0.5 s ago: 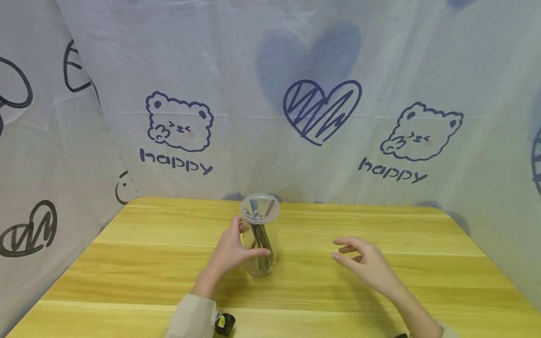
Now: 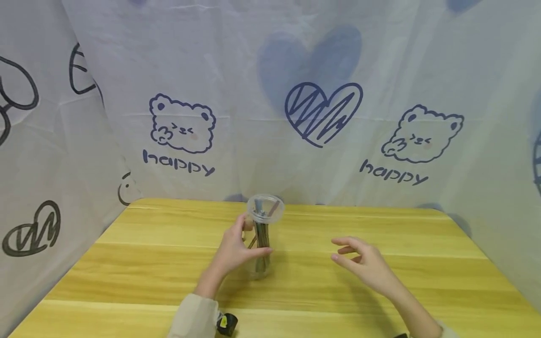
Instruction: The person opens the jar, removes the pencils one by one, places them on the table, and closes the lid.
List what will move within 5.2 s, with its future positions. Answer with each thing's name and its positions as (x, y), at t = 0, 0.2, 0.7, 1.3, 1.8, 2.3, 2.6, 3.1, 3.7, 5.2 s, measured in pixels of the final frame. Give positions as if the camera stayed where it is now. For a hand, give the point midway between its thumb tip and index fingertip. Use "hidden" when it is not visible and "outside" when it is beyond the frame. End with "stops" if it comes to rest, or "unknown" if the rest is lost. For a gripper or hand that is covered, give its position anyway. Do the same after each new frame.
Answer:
round translucent lid: (265, 207) (272, 209) (284, 214) (287, 220) (289, 224) (287, 226) (284, 225) (282, 227) stops
left hand: (262, 229) (265, 228) (270, 230) (271, 233) (274, 237) (278, 241) (275, 241) (272, 244) (270, 243) (268, 241)
right hand: (326, 244) (326, 244) (323, 243) (303, 228) (290, 216) (277, 219) (273, 221) (271, 226) (270, 229) (270, 224)

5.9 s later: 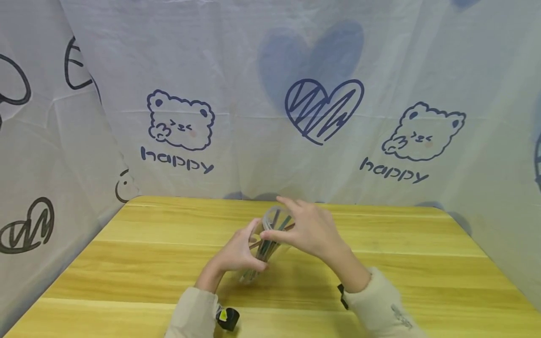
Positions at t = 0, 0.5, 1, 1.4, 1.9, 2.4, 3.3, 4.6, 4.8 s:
right hand: (267, 214) (267, 222) (266, 219) (266, 217) (266, 221) (268, 224) (263, 224) (262, 226) (265, 220)

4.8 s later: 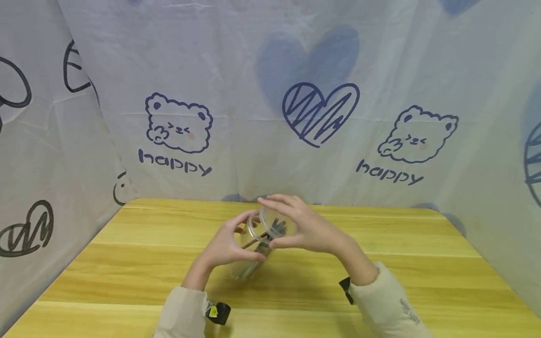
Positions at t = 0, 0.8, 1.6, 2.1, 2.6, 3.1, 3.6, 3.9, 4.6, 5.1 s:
round translucent lid: (277, 221) (299, 222) (326, 230) (327, 238) stops
left hand: (263, 231) (246, 222) (241, 222) (238, 209) stops
right hand: (263, 221) (287, 217) (314, 223) (321, 225) (324, 229) (323, 237) (325, 243) (323, 245) (321, 223) (312, 207)

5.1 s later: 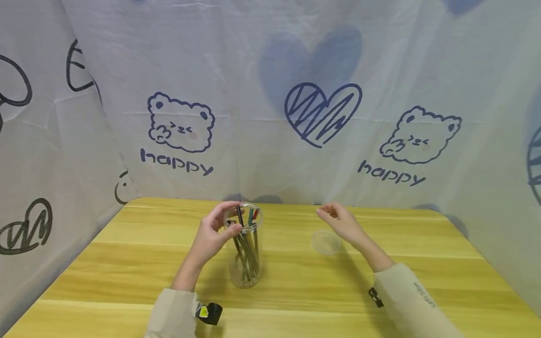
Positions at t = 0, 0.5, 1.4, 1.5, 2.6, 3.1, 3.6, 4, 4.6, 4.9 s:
dark blue striped pencil: hidden hidden hidden hidden (253, 245) (254, 233) (258, 221) (260, 215) (272, 193) (280, 185)
right hand: (314, 208) (296, 202) (255, 215) (254, 215) (251, 216) (261, 194) (270, 189) (272, 188) (279, 173) (287, 171)

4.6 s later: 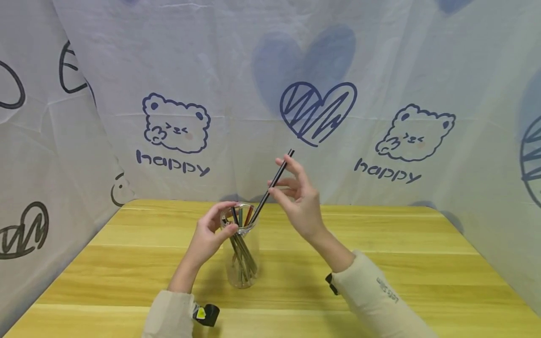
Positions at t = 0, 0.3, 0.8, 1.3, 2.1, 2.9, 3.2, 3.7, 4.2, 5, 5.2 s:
dark blue striped pencil: (268, 193) (276, 185) (290, 185) (281, 224) (272, 278) (270, 292) stops
right hand: (274, 173) (282, 171) (294, 170) (281, 202) (271, 247) (266, 263) (264, 264) (263, 264) (263, 263) (269, 239) (268, 229)

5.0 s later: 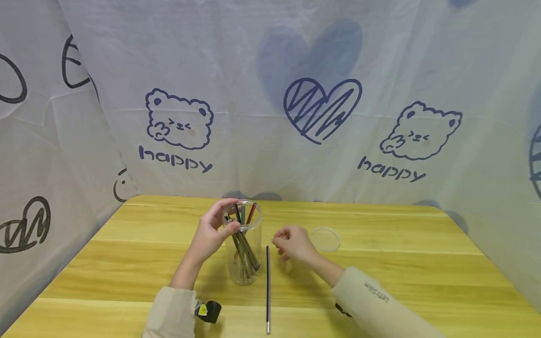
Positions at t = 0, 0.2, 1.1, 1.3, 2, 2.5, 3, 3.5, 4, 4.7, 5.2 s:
dark blue striped pencil: hidden hidden hidden hidden hidden (247, 249) (254, 242) (251, 231) (264, 205) (285, 184) (296, 180)
right hand: (271, 237) (271, 226) (249, 201) (241, 208) (236, 222) (240, 221) (250, 204) (259, 191) (279, 173) (297, 164) (307, 163)

